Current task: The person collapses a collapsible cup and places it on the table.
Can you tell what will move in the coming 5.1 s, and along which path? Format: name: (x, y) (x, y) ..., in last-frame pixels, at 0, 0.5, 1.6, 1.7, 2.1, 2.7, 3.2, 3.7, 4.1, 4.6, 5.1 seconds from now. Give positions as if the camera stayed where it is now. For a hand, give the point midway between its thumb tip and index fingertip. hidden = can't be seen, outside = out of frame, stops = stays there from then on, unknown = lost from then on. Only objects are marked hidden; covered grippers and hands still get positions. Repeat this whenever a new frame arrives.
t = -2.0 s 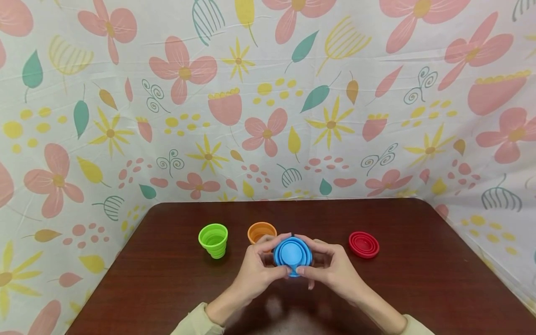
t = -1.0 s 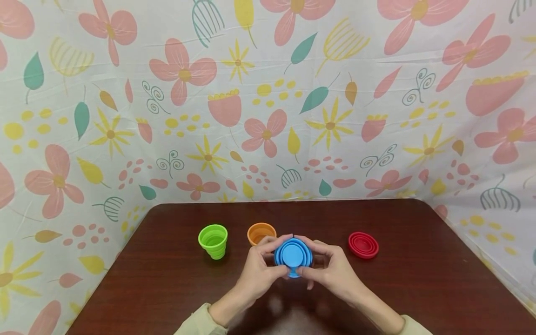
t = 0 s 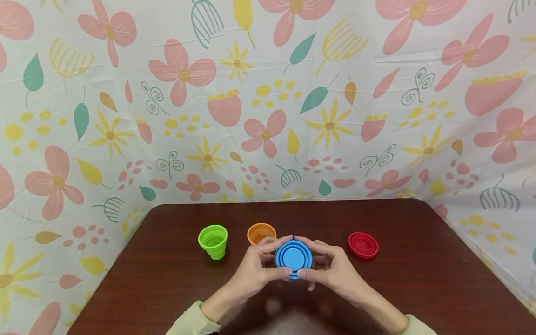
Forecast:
blue collapsible cup: (294, 259) (294, 258) (297, 255) (297, 256) (296, 256) (296, 255) (299, 256) (301, 259) (308, 259) (310, 253) (311, 246)
left hand: (302, 253) (302, 252) (300, 250) (299, 250) (294, 245) (303, 255) (305, 255) (307, 260) (313, 259) (311, 256) (310, 253)
right hand: (305, 255) (305, 255) (312, 244) (312, 245) (311, 251) (311, 254) (310, 254) (311, 260) (315, 261) (319, 253) (320, 246)

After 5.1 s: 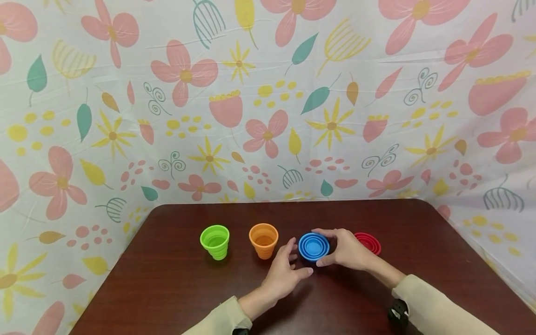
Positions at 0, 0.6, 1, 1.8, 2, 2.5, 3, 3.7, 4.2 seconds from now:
left hand: (312, 253) (316, 248) (315, 247) (316, 247) (317, 247) (320, 251) (319, 277) (291, 271) (267, 253)
right hand: (322, 246) (327, 243) (326, 243) (324, 244) (325, 244) (329, 243) (326, 271) (316, 274) (301, 261)

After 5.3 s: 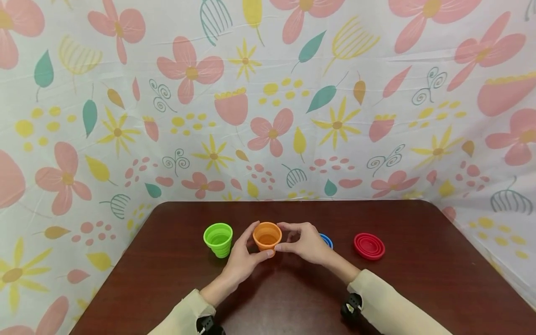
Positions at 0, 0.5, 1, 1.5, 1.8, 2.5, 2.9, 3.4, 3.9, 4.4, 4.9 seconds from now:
orange collapsible cup: (267, 238) (273, 241) (275, 242) (275, 242) (276, 241) (285, 244) (290, 247) (294, 249) (295, 251) stops
left hand: (275, 236) (277, 236) (280, 237) (280, 237) (281, 237) (289, 239) (294, 241) stops
right hand: (283, 236) (286, 237) (288, 238) (289, 237) (289, 237) (298, 240) (304, 243) (308, 246) (310, 247) (311, 243) (313, 241)

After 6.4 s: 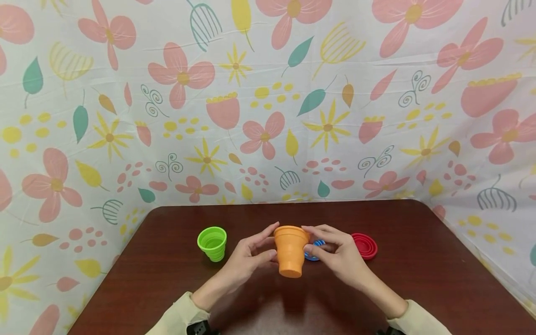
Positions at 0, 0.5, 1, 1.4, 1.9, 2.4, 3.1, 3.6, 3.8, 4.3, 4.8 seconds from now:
orange collapsible cup: (291, 250) (291, 249) (289, 250) (288, 253) (287, 260) (288, 261) (289, 265) (285, 258) (285, 257) (287, 251) (283, 251)
left hand: (287, 237) (287, 238) (287, 239) (287, 238) (289, 245) (290, 246) (294, 253) (292, 247) (290, 245) stops
right hand: (313, 238) (311, 239) (310, 242) (308, 244) (304, 245) (302, 245) (301, 250) (303, 246) stops

